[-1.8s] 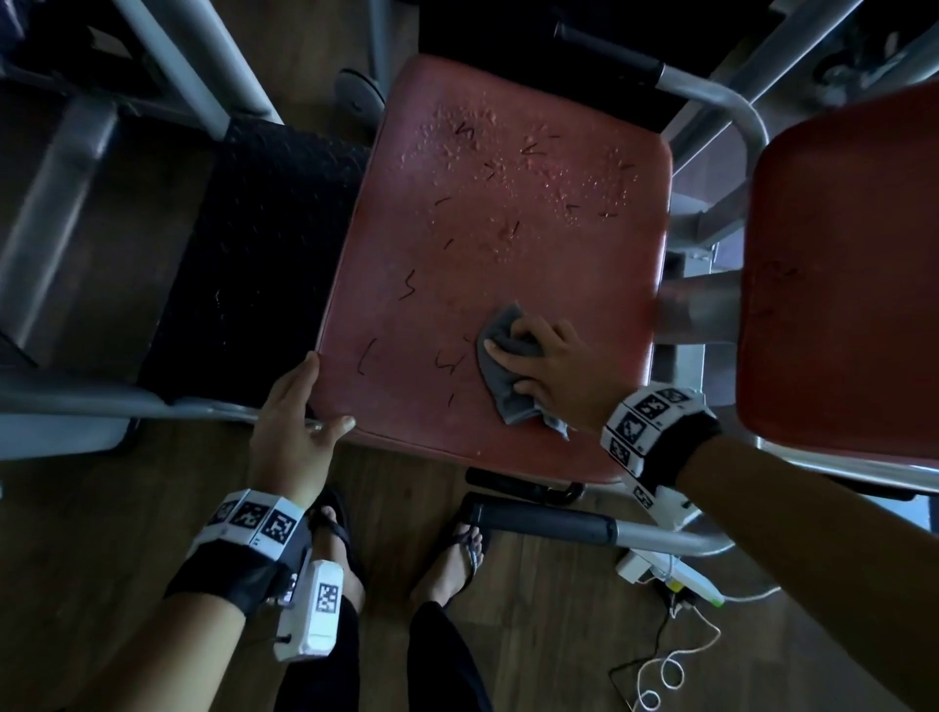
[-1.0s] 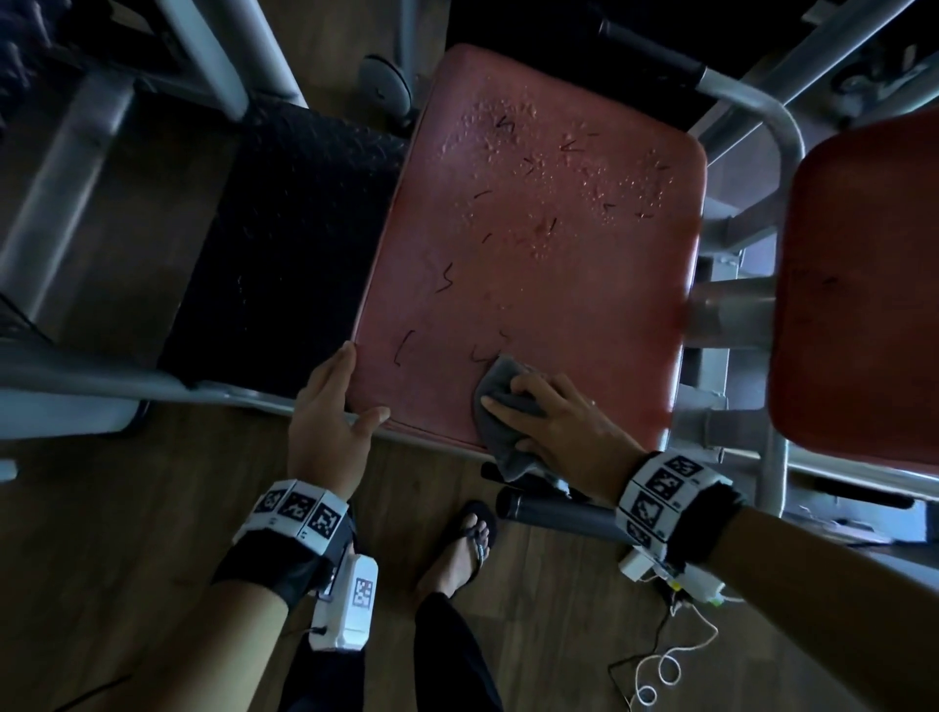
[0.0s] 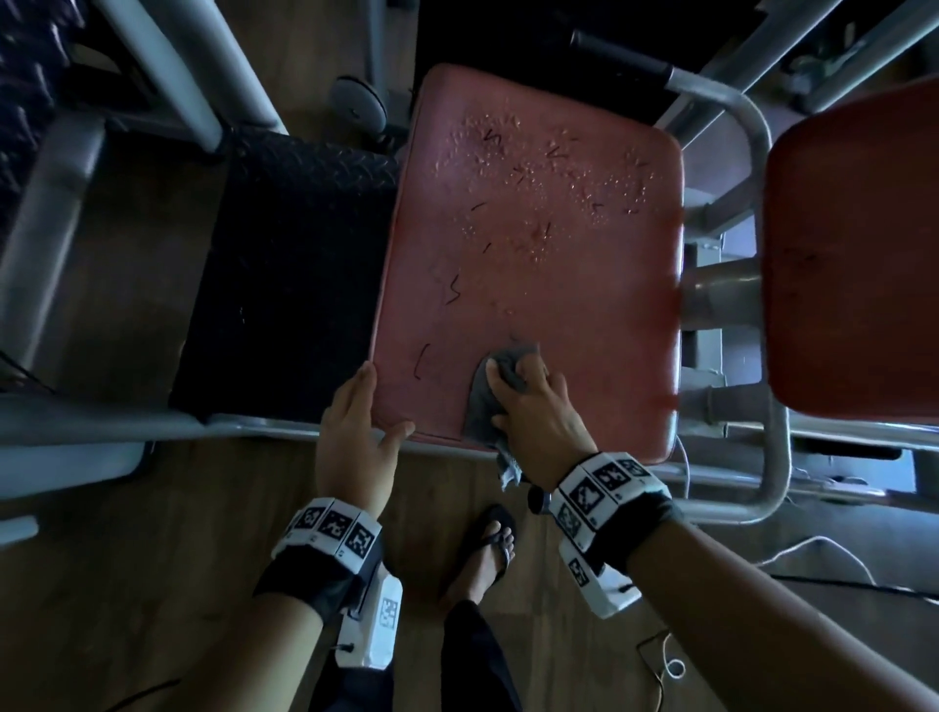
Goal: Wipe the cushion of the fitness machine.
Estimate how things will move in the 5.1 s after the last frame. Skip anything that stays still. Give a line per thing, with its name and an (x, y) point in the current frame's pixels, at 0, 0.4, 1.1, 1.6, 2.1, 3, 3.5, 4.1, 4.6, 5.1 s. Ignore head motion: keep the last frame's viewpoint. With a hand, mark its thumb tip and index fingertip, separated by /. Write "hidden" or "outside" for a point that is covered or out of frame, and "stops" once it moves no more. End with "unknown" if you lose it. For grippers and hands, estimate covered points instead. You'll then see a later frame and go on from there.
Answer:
grey cleaning cloth: (502, 399) (494, 397) (502, 326) (429, 404) (437, 378) (451, 333) (478, 298) (450, 313) (463, 200) (451, 304)
left hand: (408, 423)/(366, 365) (406, 424)/(366, 364) (406, 423)/(370, 364) (365, 400)/(367, 368) (367, 392)/(367, 370) stops
right hand: (494, 417)/(489, 359) (489, 415)/(502, 351) (491, 332)/(508, 283) (421, 440)/(418, 370) (437, 403)/(434, 336) (441, 346)/(457, 286) (472, 303)/(487, 254) (415, 343)/(422, 300) (433, 220)/(435, 174) (425, 348)/(428, 294)

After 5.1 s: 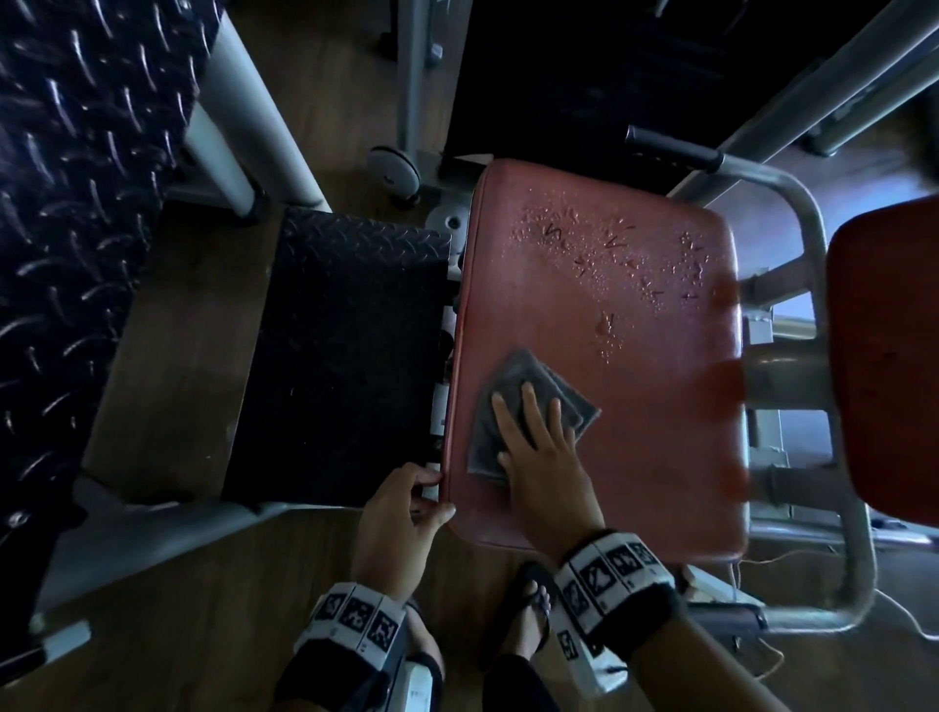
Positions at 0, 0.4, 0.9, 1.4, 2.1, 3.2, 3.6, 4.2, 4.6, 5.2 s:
grey cleaning cloth: (527, 410) (519, 290) (533, 452) (699, 479) (621, 348) (596, 315) (585, 292) (589, 303) (641, 311) (639, 319)
left hand: (452, 504)/(443, 484) (454, 505)/(441, 485) (451, 504)/(445, 478) (540, 442)/(490, 381) (532, 440)/(501, 377) stops
right hand: (503, 457)/(502, 399) (487, 322)/(486, 275) (493, 499)/(494, 438) (675, 506)/(671, 446) (611, 361)/(619, 307) (589, 321)/(601, 274) (576, 300)/(591, 248) (584, 311)/(598, 263) (635, 317)/(652, 276) (635, 329)/(641, 284)

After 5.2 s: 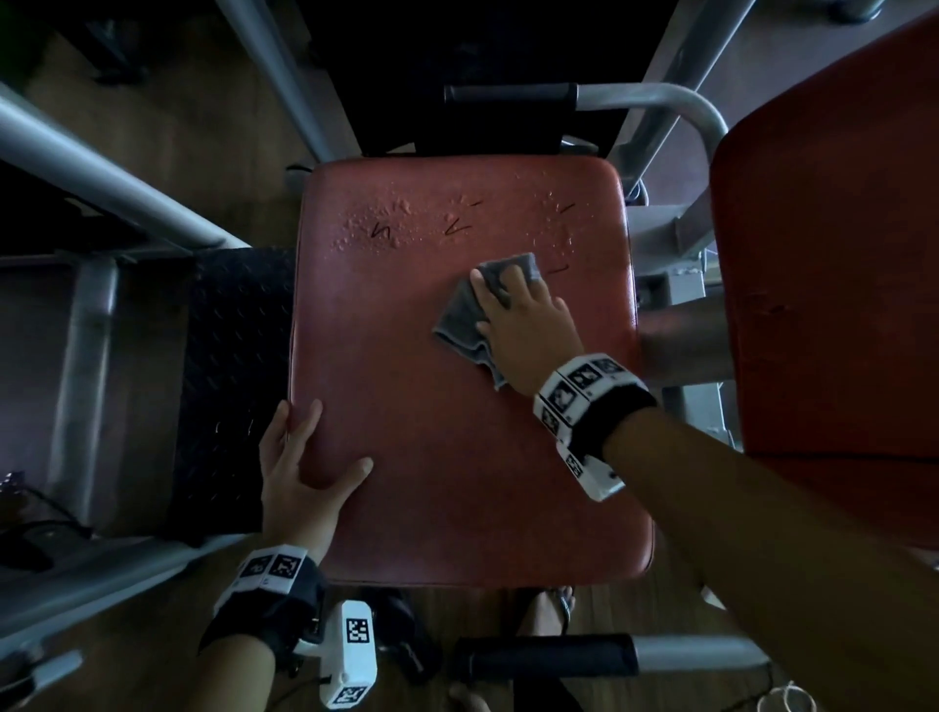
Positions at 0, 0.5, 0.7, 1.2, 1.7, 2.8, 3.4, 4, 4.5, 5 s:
grey cleaning cloth: (487, 310) (549, 255) (556, 273) (578, 264) (549, 199) (567, 304) (544, 194) (522, 194) (468, 182) (469, 181)
left hand: (370, 467)/(326, 406) (368, 467)/(324, 407) (369, 468)/(325, 407) (369, 470)/(325, 407) (369, 468)/(326, 406) (358, 435)/(312, 379) (358, 343)/(313, 299) stops
right hand: (481, 323)/(483, 270) (546, 255)/(561, 208) (549, 275)/(563, 228) (577, 286)/(583, 253) (514, 222)/(524, 170) (528, 288)/(591, 251) (511, 168)/(525, 138) (497, 167)/(495, 144) (438, 158)/(422, 144) (441, 161)/(423, 145)

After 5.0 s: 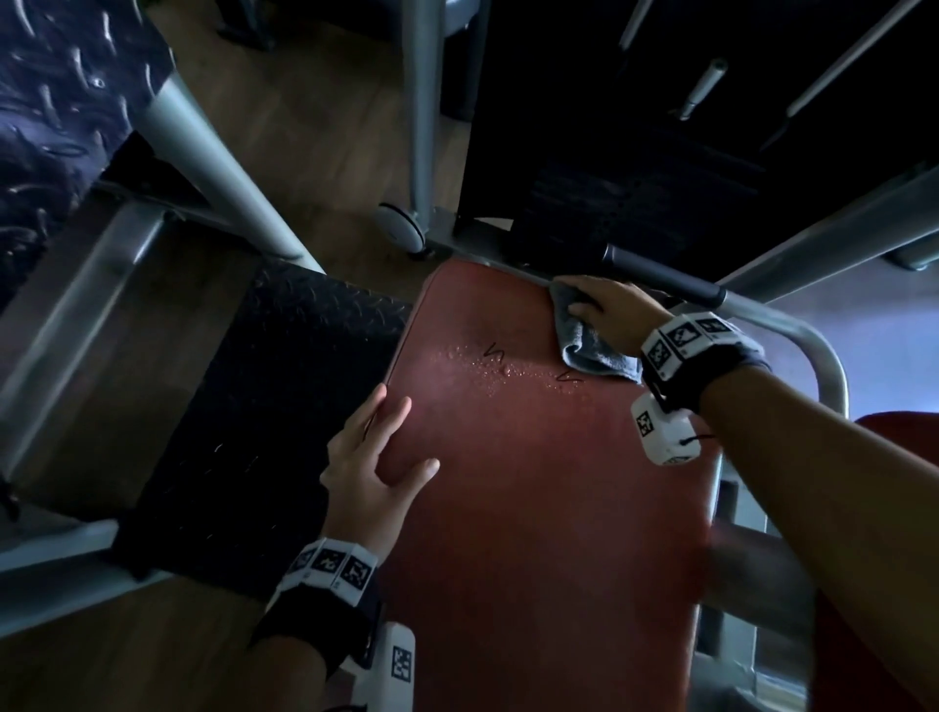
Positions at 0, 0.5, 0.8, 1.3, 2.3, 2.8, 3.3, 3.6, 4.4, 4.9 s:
grey cleaning cloth: (591, 333) (475, 296) (506, 304) (483, 304) (622, 429) (618, 409) (612, 406) (590, 455) (589, 415) (538, 389)
right hand: (573, 306)/(558, 279) (453, 272)/(438, 254) (480, 270)/(475, 248) (458, 272)/(476, 255) (575, 441)/(608, 385) (570, 419)/(597, 363) (556, 414)/(593, 362) (535, 465)/(569, 408) (538, 423)/(560, 366) (495, 404)/(504, 347)

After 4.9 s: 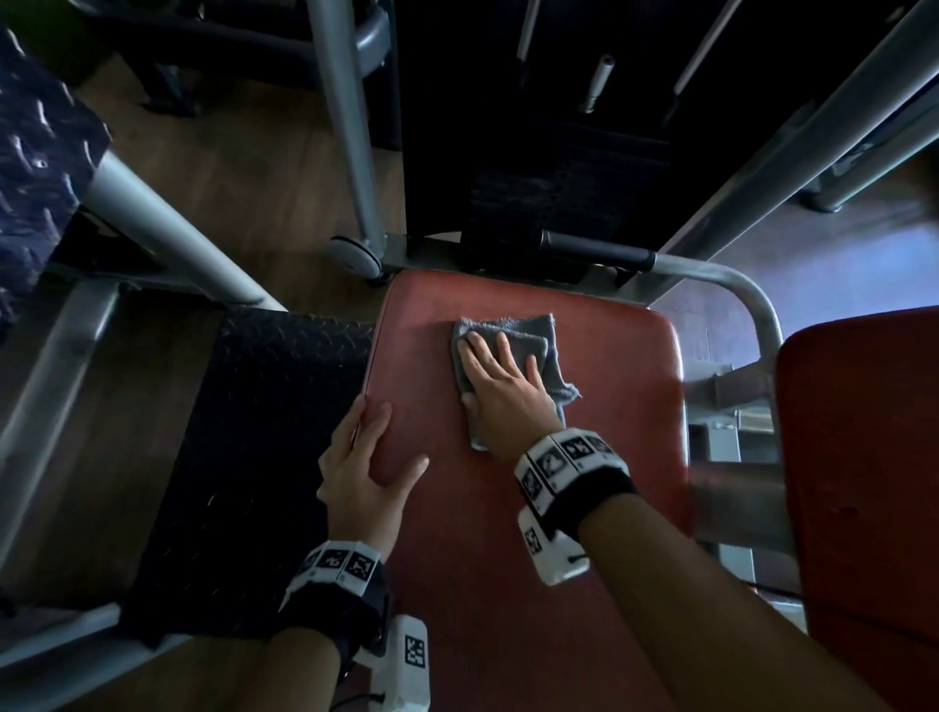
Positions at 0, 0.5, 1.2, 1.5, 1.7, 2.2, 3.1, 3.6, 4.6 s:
grey cleaning cloth: (508, 374) (497, 373) (433, 374) (428, 313) (439, 298) (462, 365) (462, 365) (466, 357) (416, 341)
left hand: (424, 461)/(389, 407) (426, 458)/(391, 406) (397, 462)/(360, 409) (400, 455)/(363, 405) (398, 454)/(363, 404) (395, 461)/(364, 409) (417, 421)/(397, 383) (494, 395)/(503, 334) (434, 351)/(385, 291)
right hand: (469, 393)/(467, 339) (459, 396)/(449, 340) (411, 427)/(371, 388) (400, 349)/(370, 311) (399, 318)/(379, 276) (508, 421)/(515, 358) (580, 440)/(663, 421) stops

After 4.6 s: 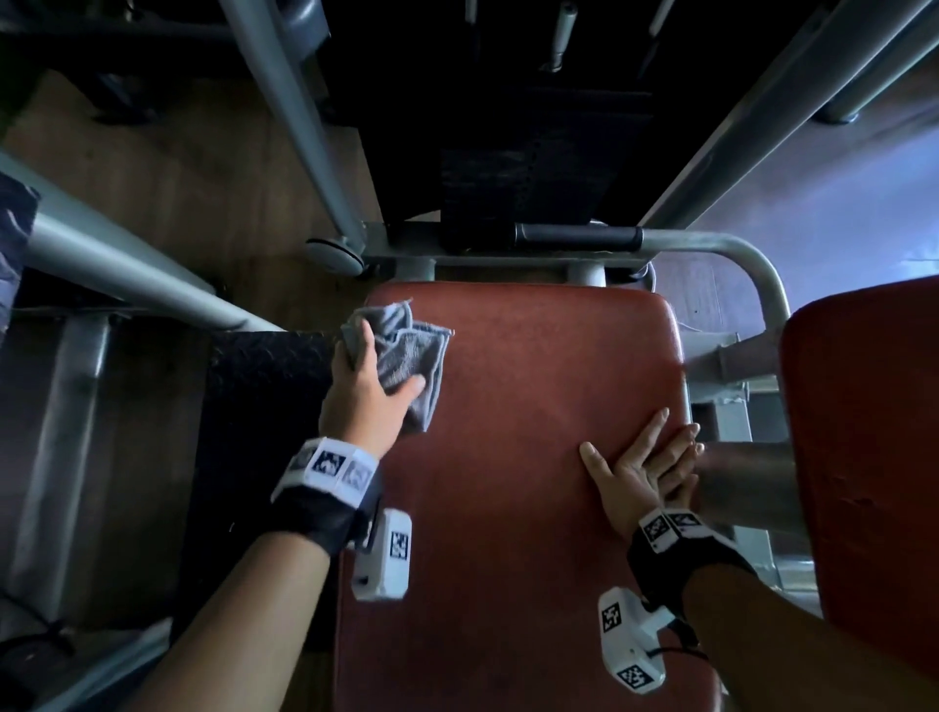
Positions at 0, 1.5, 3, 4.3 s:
grey cleaning cloth: (399, 360) (394, 359) (393, 383) (383, 450)
left hand: (417, 372)/(357, 315) (398, 381)/(350, 330) (398, 405)/(348, 356) (377, 478)/(341, 434)

